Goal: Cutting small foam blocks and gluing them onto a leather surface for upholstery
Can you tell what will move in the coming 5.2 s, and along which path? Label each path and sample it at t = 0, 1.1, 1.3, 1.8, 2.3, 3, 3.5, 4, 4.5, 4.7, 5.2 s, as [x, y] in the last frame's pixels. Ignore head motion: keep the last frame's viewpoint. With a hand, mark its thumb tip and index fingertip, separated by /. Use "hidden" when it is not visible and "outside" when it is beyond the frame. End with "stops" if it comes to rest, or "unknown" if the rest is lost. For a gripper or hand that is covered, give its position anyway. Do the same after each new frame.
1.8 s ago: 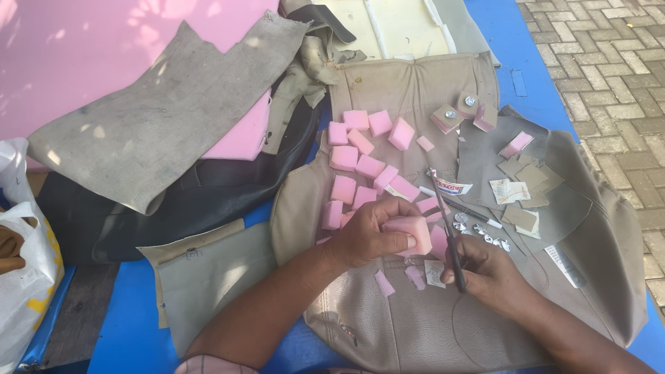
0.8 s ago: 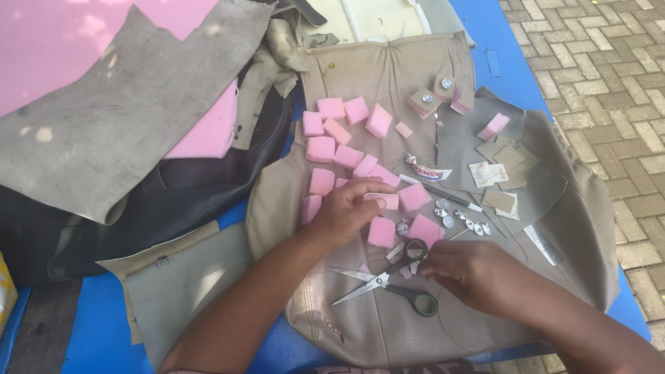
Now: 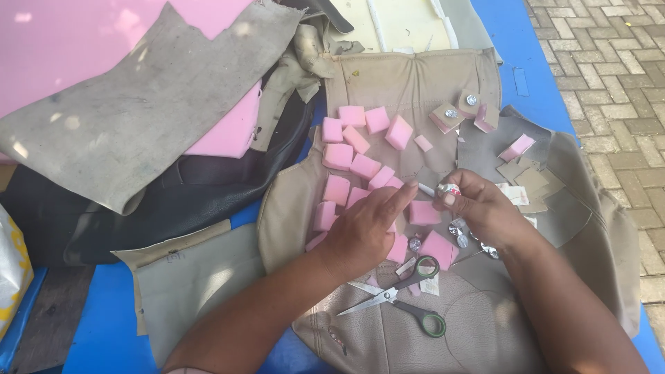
glue tube: [450, 190] [444, 218] [441, 227] [419, 253] [425, 247] [423, 245] [425, 240] [428, 251] [429, 252] [422, 262] [422, 262]
pink foam block: hidden [393, 241] [380, 246] [392, 254] [393, 256] [393, 248] [393, 248] [396, 252] [395, 255] [398, 257] [400, 258]
left hand: [384, 217]/[411, 184] [383, 246]/[409, 211] [369, 227]/[397, 225] [387, 243]/[404, 227] [388, 245]/[402, 230] [387, 247]/[396, 217] [387, 248]/[397, 220] [389, 253]/[400, 225] [390, 258]/[401, 228] [393, 260]/[404, 231] [396, 261]/[406, 232]
right hand: [441, 196]/[444, 197] [438, 224]/[456, 222] [432, 235]/[437, 226] [414, 257]/[420, 248] [424, 255]/[419, 232] [425, 252]/[422, 234] [426, 248]/[430, 230] [428, 256]/[440, 247] [432, 250]/[432, 245] [420, 262]/[425, 258] [422, 263]/[426, 252]

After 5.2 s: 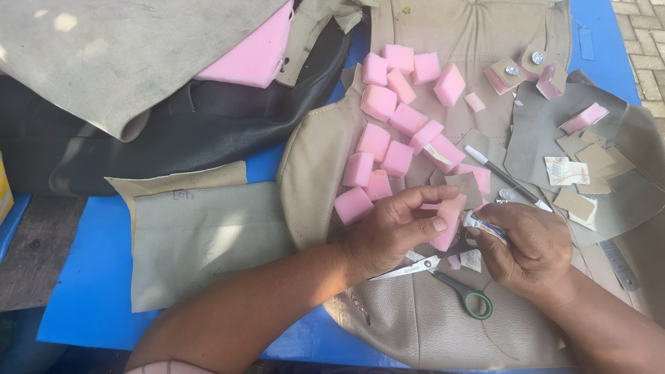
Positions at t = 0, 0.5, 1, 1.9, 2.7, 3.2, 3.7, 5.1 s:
glue tube: [484, 225] [486, 216] [479, 225] [484, 210] [485, 214] [481, 206] [426, 228] [426, 228]
pink foam block: [448, 221] [449, 220] [446, 217] [444, 202] [441, 202] [420, 166] [437, 179] [464, 206]
small beige leather square: [463, 188] [463, 188] [463, 188] [463, 188] [463, 188] [463, 188] [462, 202] [468, 225]
left hand: [444, 224]/[457, 193] [443, 221]/[457, 191] [441, 220]/[453, 188] [436, 209]/[445, 172] [430, 210]/[436, 175] [402, 165]/[418, 129] [422, 174]/[436, 149] [454, 229]/[459, 160]
right hand: [477, 229]/[481, 217] [478, 218]/[483, 207] [467, 224]/[474, 216] [475, 211]/[479, 202] [471, 212]/[476, 202] [487, 216]/[480, 209] [462, 196]/[473, 168] [480, 218]/[471, 197]

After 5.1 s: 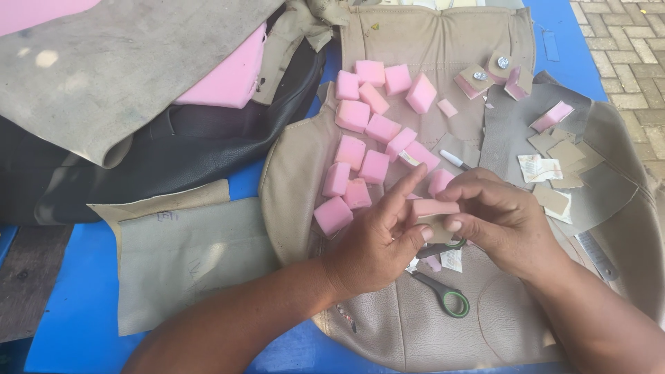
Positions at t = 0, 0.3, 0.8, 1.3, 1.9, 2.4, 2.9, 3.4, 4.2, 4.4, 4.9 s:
glue tube: [400, 233] [400, 233] [400, 233] [400, 233] hidden hidden [441, 182] [468, 184] [425, 202] [430, 207] [440, 201]
pink foam block: [434, 210] [436, 201] [439, 199] [436, 210] [400, 176] [377, 167] [370, 156] [405, 221] [394, 220] [397, 217] [404, 199]
small beige leather square: [436, 228] [439, 212] [441, 211] [438, 225] hidden hidden hidden hidden hidden hidden hidden
left hand: [426, 232]/[424, 166] [427, 224]/[427, 200] [438, 233]/[433, 192] [410, 194]/[420, 201] [398, 178]/[415, 173] [381, 177]/[389, 155] [378, 169]/[375, 155] [415, 200]/[409, 209] [417, 209]/[414, 205] [424, 215]/[420, 214] [400, 211]/[395, 163]
right hand: [450, 220]/[442, 200] [439, 232]/[440, 191] [443, 232]/[441, 194] [435, 226]/[431, 202] [424, 224]/[421, 206] [347, 228]/[356, 228] [434, 191]/[425, 170] [472, 182]/[453, 172] [429, 213]/[425, 202] [433, 208]/[420, 197] [437, 197]/[429, 189]

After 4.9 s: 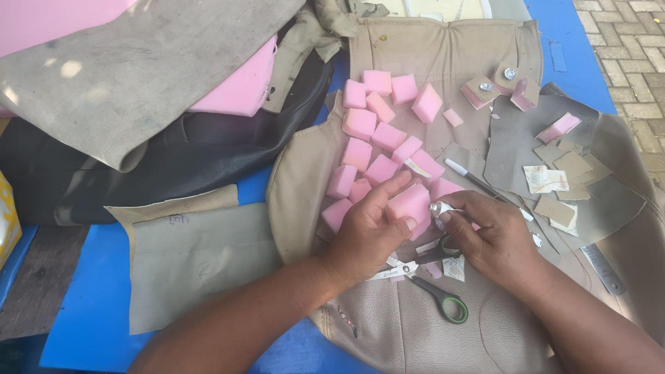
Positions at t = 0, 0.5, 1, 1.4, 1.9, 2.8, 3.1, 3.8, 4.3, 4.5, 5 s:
glue tube: [444, 211] [456, 218] [444, 219] [447, 217] [442, 219] [441, 231] [445, 229] [447, 220] [473, 278] [470, 290] [479, 289]
pink foam block: [409, 208] [426, 221] [419, 217] [421, 213] [418, 214] [418, 213] [418, 212] [417, 212] [398, 195] [393, 188] [377, 186]
left hand: [405, 220]/[400, 172] [424, 229]/[424, 185] [421, 233]/[425, 194] [424, 227]/[426, 185] [424, 229]/[424, 188] [416, 227]/[414, 190] [417, 229]/[415, 190] [410, 223]/[409, 187] [401, 206]/[399, 169] [386, 195]/[398, 164] [363, 174]/[382, 161]
right hand: [441, 207]/[434, 199] [462, 222]/[467, 221] [450, 219]/[456, 218] [450, 214]/[457, 216] [442, 214]/[448, 216] [439, 229]/[451, 236] [444, 226]/[453, 236] [447, 217]/[455, 220] [475, 285]/[467, 285] [471, 279]/[464, 279] [556, 175]/[540, 168]

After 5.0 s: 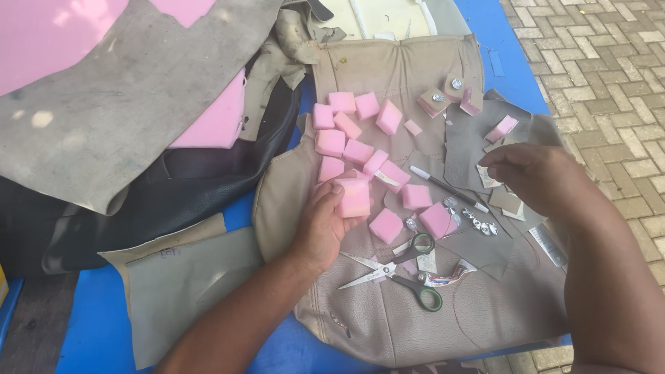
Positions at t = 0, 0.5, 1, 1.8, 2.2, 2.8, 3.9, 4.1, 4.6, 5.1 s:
pink foam block: [352, 197] [364, 206] [381, 215] [404, 231] [405, 224] [397, 224] [407, 220] [409, 220] [482, 134] [464, 123]
small beige leather square: [488, 177] [488, 177] [477, 167] [454, 178] [426, 217] [409, 219] [406, 238] [405, 235] [402, 229] [402, 229]
left hand: [339, 189]/[354, 175] [350, 200]/[366, 188] [372, 221]/[379, 191] [395, 242]/[399, 205] [396, 236]/[397, 199] [395, 234]/[398, 198] [398, 228]/[401, 215] [396, 225]/[396, 213] [383, 223]/[390, 217] [383, 225]/[380, 212]
right hand: [499, 170]/[487, 166] [503, 166]/[497, 151] [479, 158]/[486, 162] [462, 184]/[469, 185] [440, 228]/[444, 228] [428, 239]/[417, 234] [417, 240]/[407, 216] [410, 251]/[397, 225] [485, 153]/[495, 131] [415, 210]/[415, 187]

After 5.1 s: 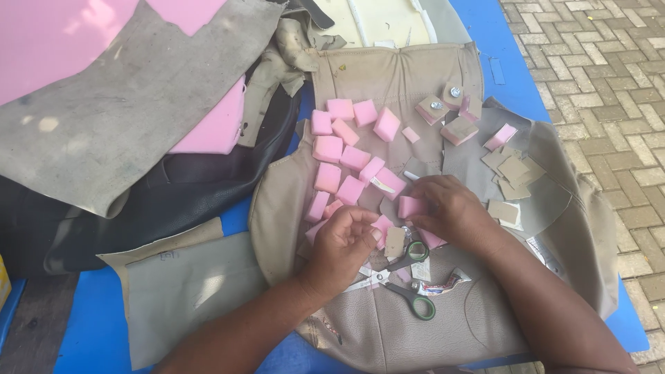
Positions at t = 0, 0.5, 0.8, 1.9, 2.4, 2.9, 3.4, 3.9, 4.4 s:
pink foam block: [412, 207] [396, 236] [406, 234] [397, 234] [395, 236] [421, 202] [387, 252] [387, 252] hidden
pink foam block: [388, 183] [388, 183] [388, 183] [388, 183] [388, 183] [388, 183] [398, 184] [367, 210] [382, 243]
left hand: [377, 232]/[375, 219] [400, 257]/[393, 222] [397, 260]/[397, 213] [396, 246]/[403, 238] [397, 253]/[400, 254] [359, 222]/[365, 206] [369, 217]/[370, 203] [369, 225]/[363, 192] [382, 253]/[390, 225]
right hand: [411, 217]/[411, 195] [404, 249]/[404, 227] [416, 236]/[412, 223] [410, 249]/[402, 249] [411, 250]/[400, 250] [433, 217]/[429, 202] [409, 197]/[406, 183] [458, 180]/[454, 176] [406, 236]/[397, 221]

